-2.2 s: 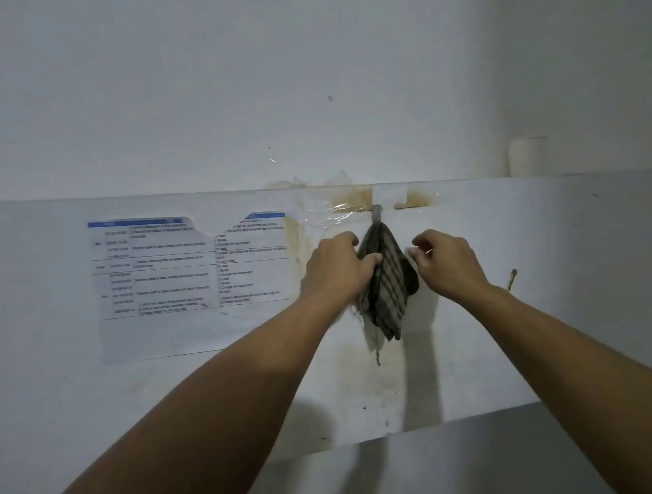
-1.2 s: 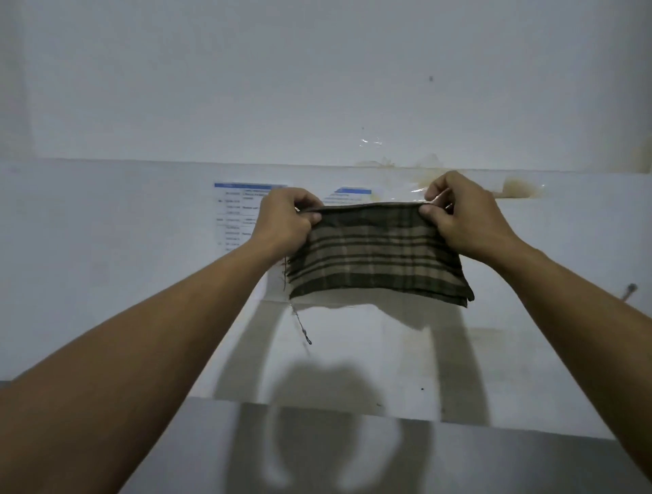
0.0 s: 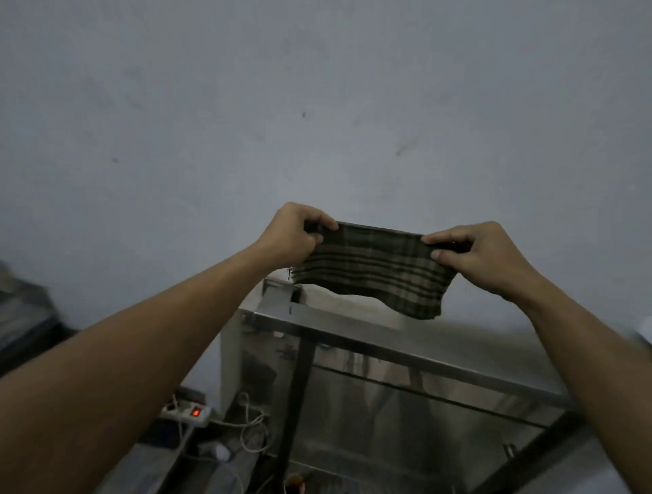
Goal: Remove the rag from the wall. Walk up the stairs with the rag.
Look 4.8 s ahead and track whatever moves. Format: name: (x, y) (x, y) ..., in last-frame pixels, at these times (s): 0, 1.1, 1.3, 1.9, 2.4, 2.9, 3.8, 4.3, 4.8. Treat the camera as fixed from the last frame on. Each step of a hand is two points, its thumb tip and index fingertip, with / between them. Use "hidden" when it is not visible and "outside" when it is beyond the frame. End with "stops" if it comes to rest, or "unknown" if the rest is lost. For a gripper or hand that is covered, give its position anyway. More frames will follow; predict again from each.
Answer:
green and brown plaid rag: (372, 267) outside outside hidden hidden hidden hidden hidden hidden
left hand: (317, 236)/(335, 228) outside unknown
right hand: (435, 254)/(424, 240) outside outside unknown

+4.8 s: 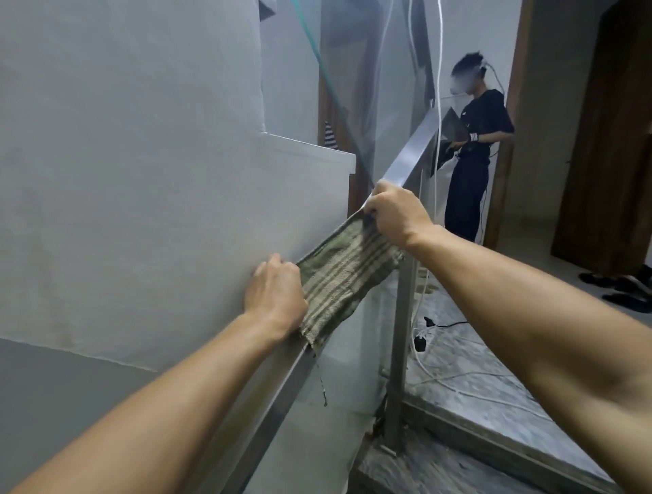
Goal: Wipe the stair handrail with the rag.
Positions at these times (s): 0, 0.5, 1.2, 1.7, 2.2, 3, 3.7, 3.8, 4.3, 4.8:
green and brown plaid rag: (343, 274) (352, 245) (340, 270) (288, 357) outside outside hidden hidden hidden hidden
left hand: (292, 288)/(292, 287) (361, 267)/(346, 233) (344, 290)/(319, 259) (286, 393)/(259, 341) outside outside unknown
right hand: (378, 214)/(371, 218) (364, 224)/(374, 221) (346, 238)/(346, 216) (299, 335)/(276, 305) outside/(193, 427) outside unknown

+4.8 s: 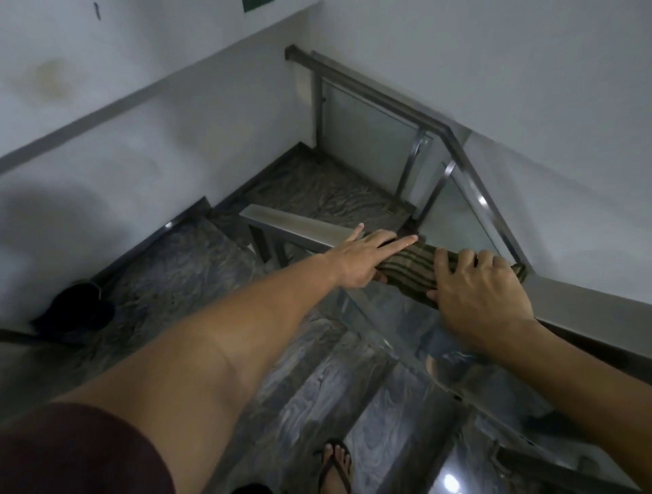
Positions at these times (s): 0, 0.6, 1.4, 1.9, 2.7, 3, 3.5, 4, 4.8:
green and brown plaid rag: (416, 270) (312, 237) (254, 215) (256, 217) (247, 211) (249, 219) (252, 225) (256, 234) (269, 232)
left hand: (379, 274)/(411, 233) (298, 244)/(316, 212) (245, 223)/(258, 200) (247, 223)/(259, 201) (236, 217)/(252, 197) (248, 228)/(261, 207) (258, 232)/(270, 230) (267, 229)/(262, 232) (270, 226)/(280, 235)
right hand: (429, 287)/(446, 246) (311, 244)/(326, 218) (250, 220)/(260, 201) (256, 229)/(267, 213) (244, 221)/(259, 211) (239, 226)/(249, 213) (240, 220)/(242, 217) (248, 237)/(253, 240) (260, 233)/(267, 240)

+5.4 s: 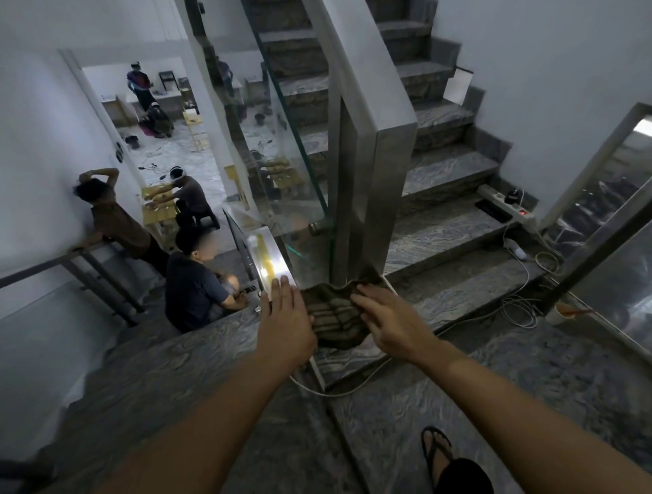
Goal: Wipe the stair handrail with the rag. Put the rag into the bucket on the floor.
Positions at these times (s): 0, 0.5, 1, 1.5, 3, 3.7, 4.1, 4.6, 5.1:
green and brown plaid rag: (332, 316) (318, 306) (293, 294) (282, 272) (321, 309) (408, 306) (464, 298) (635, 232) outside
left hand: (311, 313)/(294, 279) (291, 294)/(284, 266) (278, 273)/(281, 247) (274, 253)/(280, 230) (302, 312)/(286, 279) (372, 330)/(367, 306) (431, 293)/(429, 290) (604, 218)/(594, 220) outside
right hand: (363, 315)/(354, 297) (350, 315)/(342, 293) (297, 342)/(293, 300) (263, 321)/(269, 281) (349, 333)/(335, 301) (435, 306)/(425, 298) (492, 304)/(489, 299) outside outside

